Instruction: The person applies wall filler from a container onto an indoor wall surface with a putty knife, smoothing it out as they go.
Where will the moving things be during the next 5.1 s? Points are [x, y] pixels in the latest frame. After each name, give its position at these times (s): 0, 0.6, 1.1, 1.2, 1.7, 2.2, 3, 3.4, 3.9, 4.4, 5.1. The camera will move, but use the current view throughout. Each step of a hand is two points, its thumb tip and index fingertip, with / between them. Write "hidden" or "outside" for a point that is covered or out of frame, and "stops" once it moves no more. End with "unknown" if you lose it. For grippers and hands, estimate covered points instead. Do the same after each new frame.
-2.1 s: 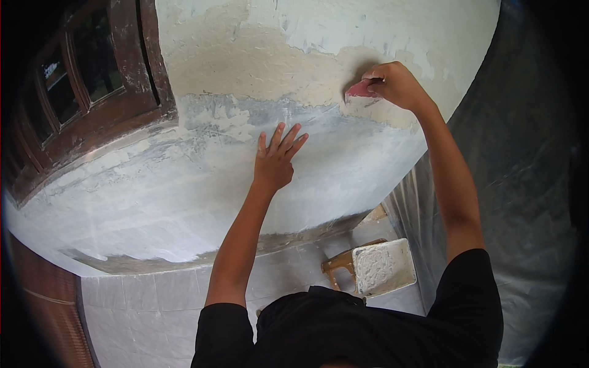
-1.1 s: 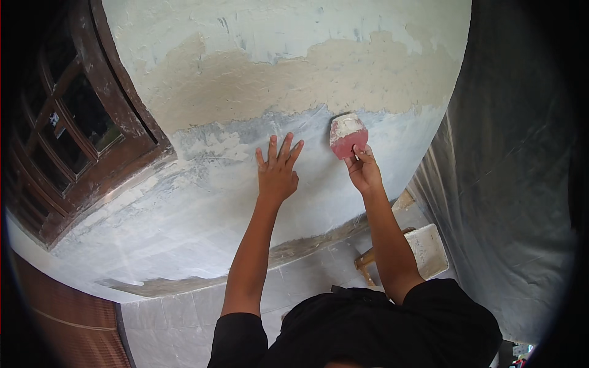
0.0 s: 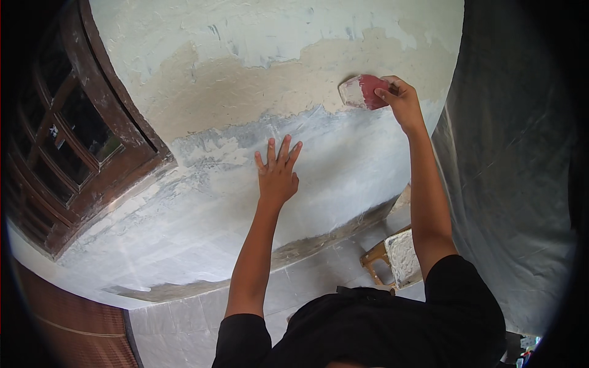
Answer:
red plastic putty knife: [364, 92] [341, 94] [354, 91] [370, 88] [372, 92] [360, 97] [361, 96] [369, 87] [373, 81] [377, 83] [366, 90]
right hand: [373, 90]/[371, 81] [358, 90]/[356, 80] [367, 87]/[365, 80] [377, 86]/[375, 77] [383, 90]/[382, 82] [374, 94]/[373, 85] [374, 90]/[369, 80] [381, 81]/[375, 72] [384, 74]/[378, 64] [388, 76]/[382, 69] [376, 83]/[367, 77]

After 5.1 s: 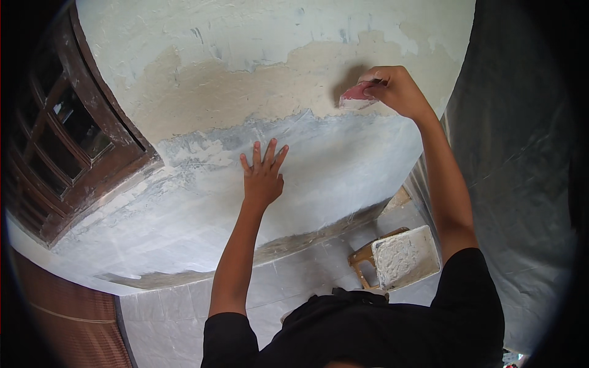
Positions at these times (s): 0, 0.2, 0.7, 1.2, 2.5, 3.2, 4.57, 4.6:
red plastic putty knife: [360, 96] [351, 97] [349, 101] [347, 97] [361, 70] [345, 99] [335, 98] [334, 94]
right hand: [370, 89]/[362, 82] [362, 90]/[356, 83] [360, 96]/[351, 88] [358, 90]/[351, 83] [373, 64]/[364, 55] [357, 90]/[349, 84] [344, 92]/[334, 95] [344, 89]/[334, 91]

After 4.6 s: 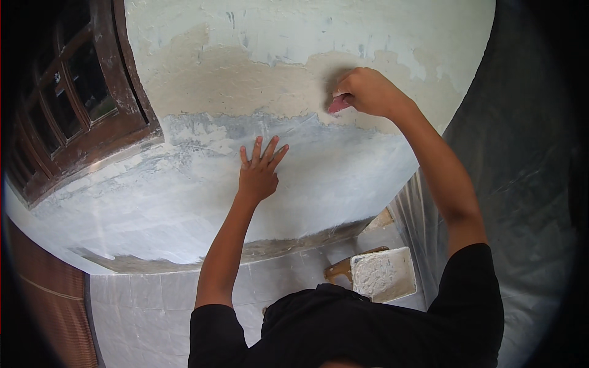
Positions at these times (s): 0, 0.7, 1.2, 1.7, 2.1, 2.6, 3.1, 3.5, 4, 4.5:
red plastic putty knife: [340, 103] [348, 92] [352, 86] [357, 82] [359, 87] [372, 122] [355, 179] [362, 229] [367, 285] [363, 293]
right hand: [350, 100]/[340, 100] [359, 88]/[349, 84] [364, 85]/[353, 78] [369, 79]/[357, 75] [372, 85]/[363, 77] [388, 119]/[387, 113] [368, 181]/[368, 176] [374, 230]/[373, 228] [372, 286]/[373, 287] [365, 293]/[363, 295]

